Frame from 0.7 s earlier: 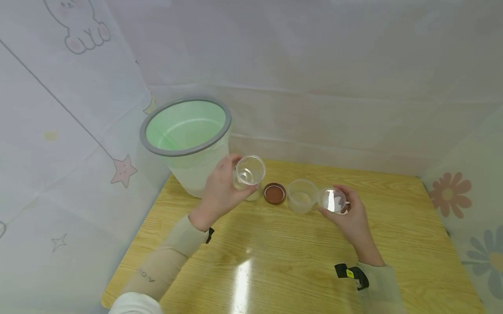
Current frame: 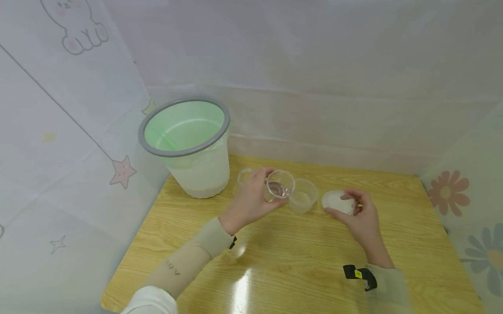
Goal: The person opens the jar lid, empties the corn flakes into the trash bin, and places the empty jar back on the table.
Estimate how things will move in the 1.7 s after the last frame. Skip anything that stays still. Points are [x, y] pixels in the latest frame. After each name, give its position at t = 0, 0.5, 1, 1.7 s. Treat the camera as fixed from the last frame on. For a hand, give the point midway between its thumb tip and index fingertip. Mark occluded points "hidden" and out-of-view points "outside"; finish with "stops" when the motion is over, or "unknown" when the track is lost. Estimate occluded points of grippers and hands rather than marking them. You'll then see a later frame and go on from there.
clear plastic cup: [279, 187] [295, 186] [316, 196] [352, 207]
clear plastic cup: [343, 203] [351, 206] [363, 210] [381, 218]
left hand: [287, 188] [303, 187] [326, 197] [359, 208]
right hand: [343, 201] [353, 204] [364, 207] [386, 214]

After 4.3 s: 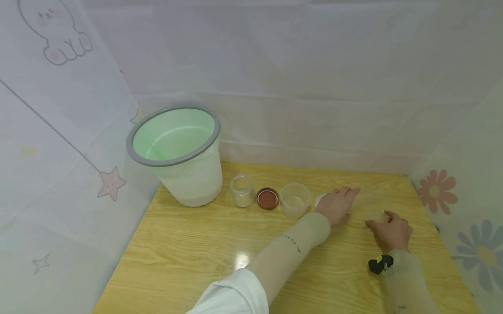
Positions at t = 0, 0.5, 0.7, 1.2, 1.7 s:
clear plastic cup: [364, 199] [342, 174] [339, 176] [349, 178] hidden
left hand: [361, 203] [350, 206] [336, 217] [296, 209] unknown
right hand: [385, 216] [362, 176] [357, 175] [370, 170] unknown

